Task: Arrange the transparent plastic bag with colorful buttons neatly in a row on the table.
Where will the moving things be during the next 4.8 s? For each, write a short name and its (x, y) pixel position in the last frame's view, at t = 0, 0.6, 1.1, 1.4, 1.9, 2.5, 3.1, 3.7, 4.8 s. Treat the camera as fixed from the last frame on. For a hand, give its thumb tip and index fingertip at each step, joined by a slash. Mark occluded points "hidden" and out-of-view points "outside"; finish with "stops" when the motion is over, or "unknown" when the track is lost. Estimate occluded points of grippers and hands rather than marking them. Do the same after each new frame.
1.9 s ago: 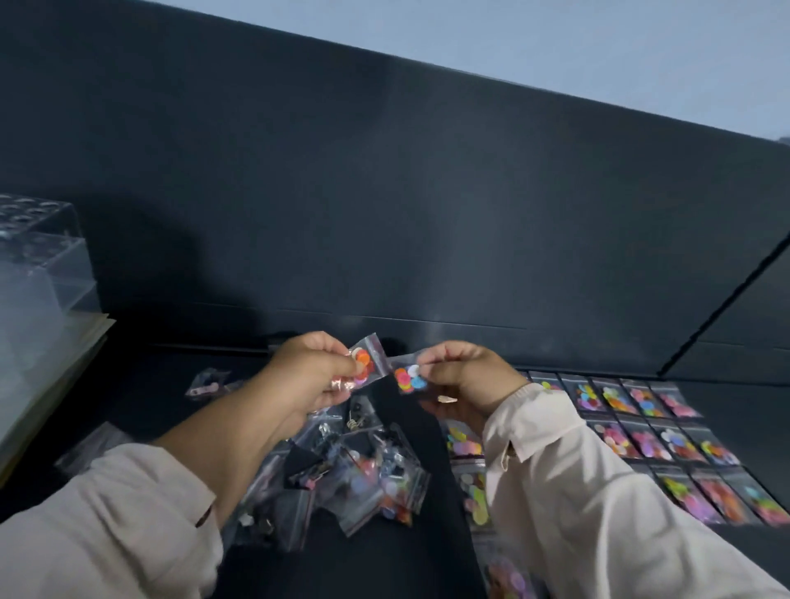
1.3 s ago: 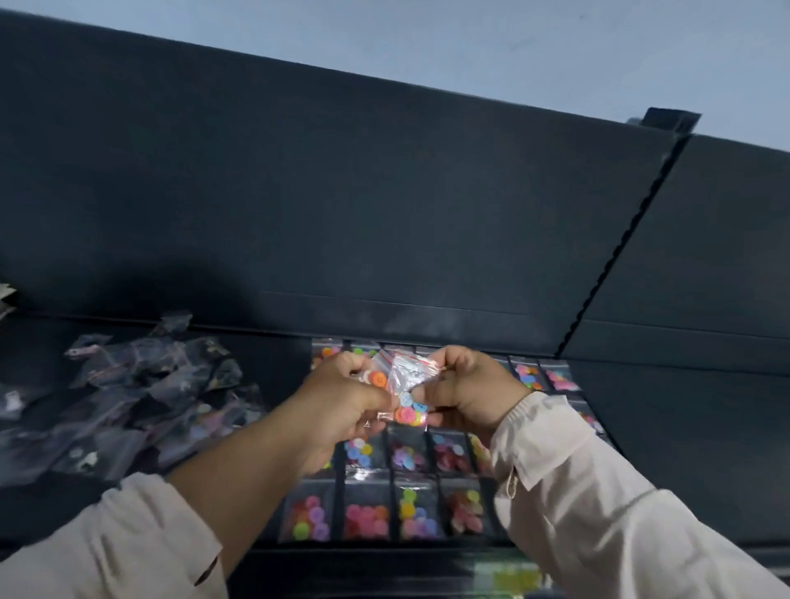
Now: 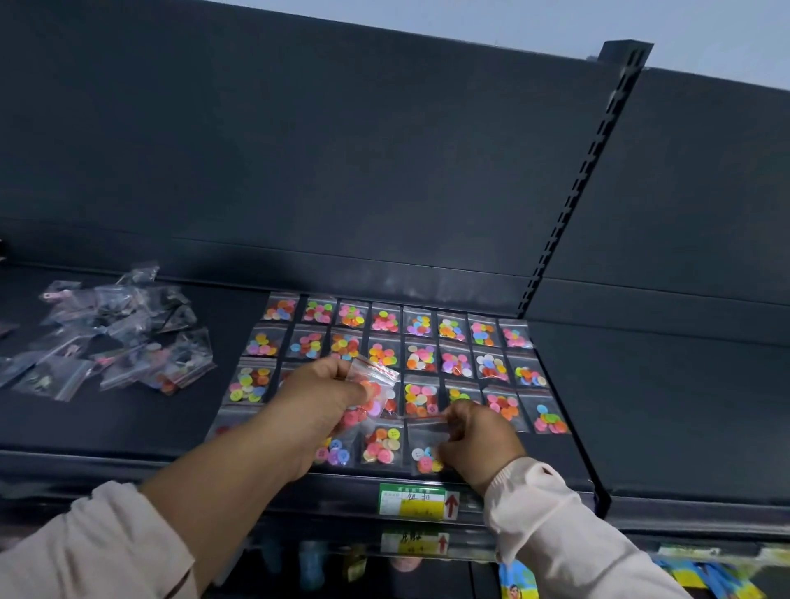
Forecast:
clear bag of orange and pink buttons: (368, 393) (437, 396) (477, 413) (485, 443) (480, 456) stops
clear bag of orange, blue and purple buttons: (164, 379) (164, 379) (164, 379) (164, 379) (164, 379) (164, 379) (164, 379) (164, 379) (150, 369)
left hand: (372, 392)/(372, 385) (448, 398)/(436, 387) (466, 437)/(467, 400) (446, 437)/(457, 420) (456, 472)/(459, 438) (411, 424)/(417, 383) (153, 374)/(157, 344) (103, 348)/(118, 326) (129, 348)/(120, 342)
right hand: (440, 442)/(437, 420) (441, 416)/(448, 403) (486, 434)/(490, 418) (495, 449)/(503, 438) (484, 446)/(471, 443) (455, 404)/(446, 391) (212, 353)/(206, 333) (178, 350)/(186, 335) (171, 373)/(183, 372)

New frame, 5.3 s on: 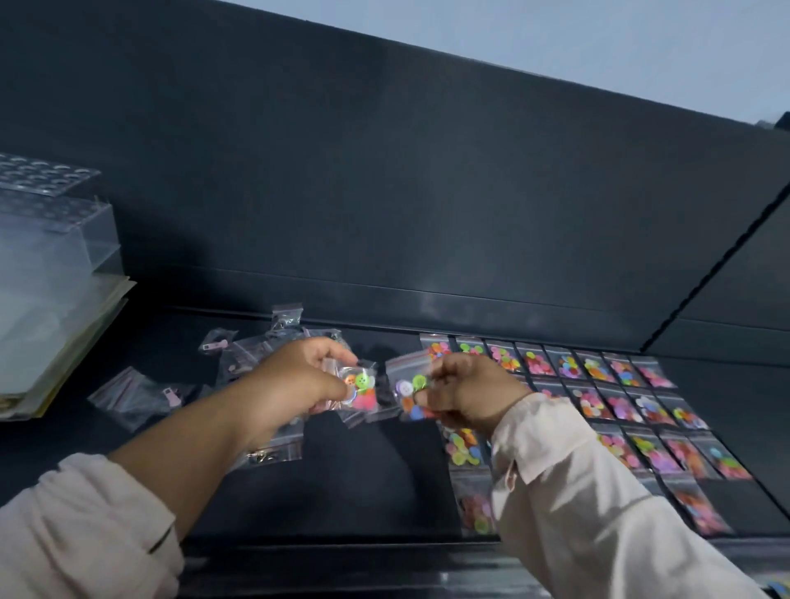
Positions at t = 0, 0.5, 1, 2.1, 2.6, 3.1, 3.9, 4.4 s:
clear bag of orange, blue and purple buttons: (412, 385) (568, 416) (763, 455) (747, 513) (755, 516) stops
clear bag of green, white and pink buttons: (358, 388) (534, 417) (684, 443) (749, 470) outside (770, 505) (776, 509) (780, 510)
left hand: (346, 393)/(359, 367) (542, 415)/(533, 387) (670, 448)/(675, 424) (740, 474)/(734, 448) outside/(789, 464) (785, 532)/(767, 502) outside/(786, 504) (768, 495)/(741, 441)
right hand: (412, 404)/(419, 386) (546, 428)/(562, 413) (739, 454)/(763, 455) (736, 497)/(751, 496) outside (767, 501)/(784, 497) (772, 509)/(782, 506) (765, 468)/(748, 447)

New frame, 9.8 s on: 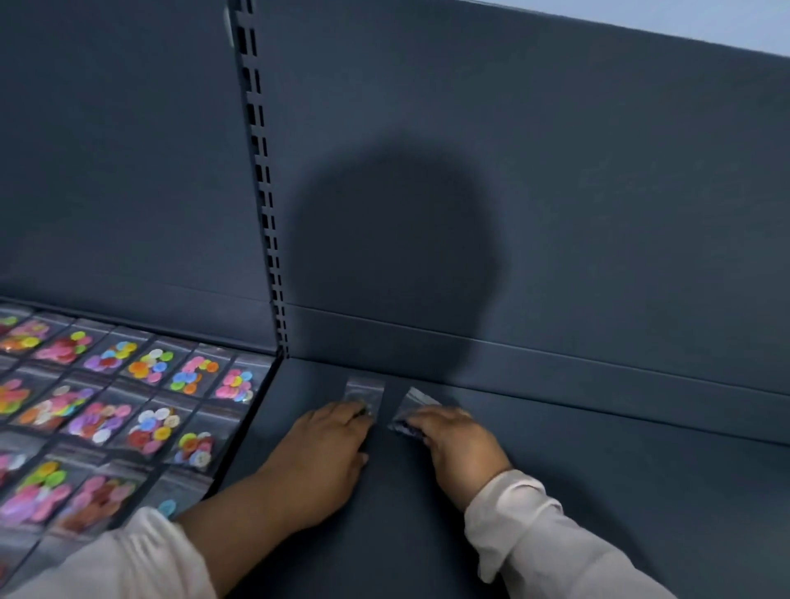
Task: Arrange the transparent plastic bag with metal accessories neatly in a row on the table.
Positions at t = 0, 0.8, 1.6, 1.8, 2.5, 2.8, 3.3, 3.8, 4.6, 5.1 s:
clear bag with small metal accessories: (413, 413) (418, 394) stops
left hand: (372, 445)/(381, 399) (383, 440)/(386, 388) outside outside outside outside outside outside outside outside
right hand: (423, 437)/(394, 415) (409, 444)/(398, 390) (1, 462)/(30, 378) outside outside outside outside outside outside unknown

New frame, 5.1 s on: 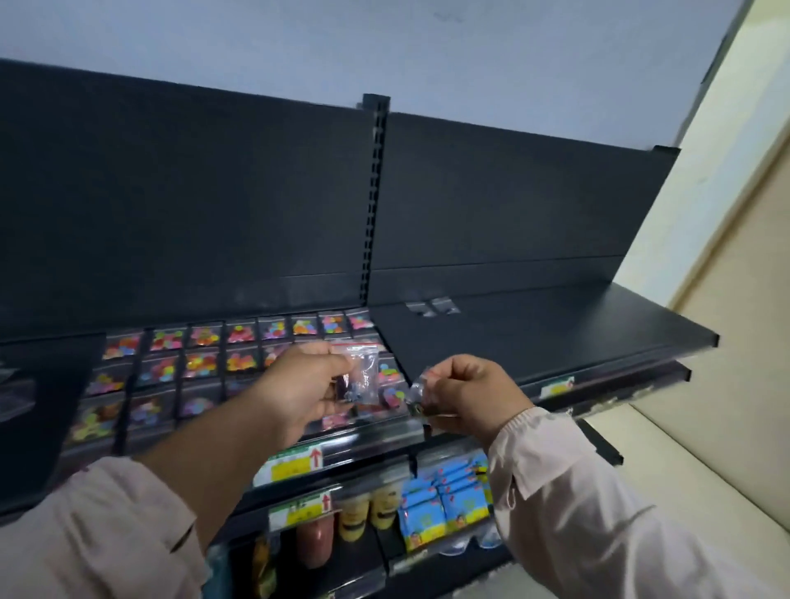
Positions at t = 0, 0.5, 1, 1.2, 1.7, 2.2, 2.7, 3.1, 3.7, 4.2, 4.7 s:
clear bag with silver metal accessories: (360, 374) (464, 328) (479, 319) (488, 325) (499, 319) (492, 308) (473, 304) stops
clear bag with gold metal accessories: (420, 395) (526, 354) (529, 315) (529, 315) (526, 315) (520, 299) (501, 294) (498, 296) (490, 299) stops
left hand: (351, 362)/(358, 363) (462, 316)/(468, 318) (477, 309)/(483, 312) (486, 311)/(491, 317) (505, 311)/(494, 289) (528, 311)/(496, 301) (505, 314)/(484, 292) (504, 313)/(484, 290) (497, 299)/(476, 272) (438, 320)/(401, 289) (263, 417)/(189, 371)
right hand: (422, 380)/(427, 385) (528, 346)/(529, 345) (530, 312)/(528, 309) (526, 309)/(526, 307) (525, 301)/(510, 288) (541, 308)/(505, 304) (514, 304)/(490, 299) (507, 308)/(490, 297) (500, 293)/(483, 279) (443, 308)/(419, 289) (287, 383)/(250, 364)

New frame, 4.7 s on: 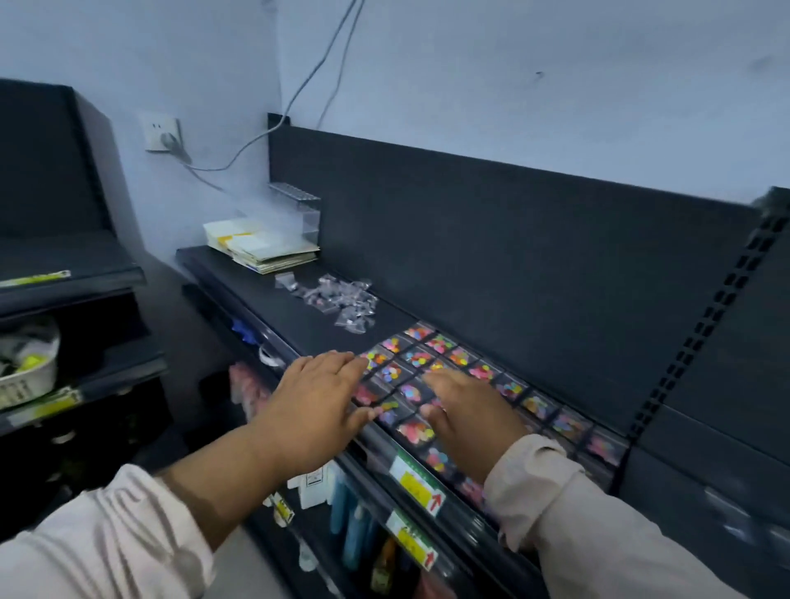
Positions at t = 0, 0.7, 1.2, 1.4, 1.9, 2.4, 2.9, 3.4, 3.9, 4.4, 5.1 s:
clear bag with pink metal accessory: (288, 283) (288, 283) (288, 283) (288, 283) (291, 283) (297, 269) (318, 266) (369, 316) (465, 461) (625, 554) (764, 570)
clear bag with dark metal accessories: hidden hidden hidden hidden (305, 291) (309, 281) (324, 271) (365, 330) (477, 498) outside outside
left hand: (383, 402)/(375, 342) (308, 308)/(297, 276) (299, 278)/(297, 264) (285, 271)/(283, 266) (292, 275)/(281, 274) (301, 266)/(294, 263) (322, 256)/(321, 261) (381, 305)/(380, 309) (463, 453)/(478, 451) (648, 536)/(668, 546) (770, 532)/outside
right hand: (422, 400)/(418, 371) (353, 304)/(353, 293) (325, 295)/(329, 291) (315, 291)/(321, 289) (305, 287)/(315, 285) (310, 281)/(309, 278) (328, 269)/(324, 267) (371, 321)/(371, 316) (485, 488)/(495, 497) outside outside

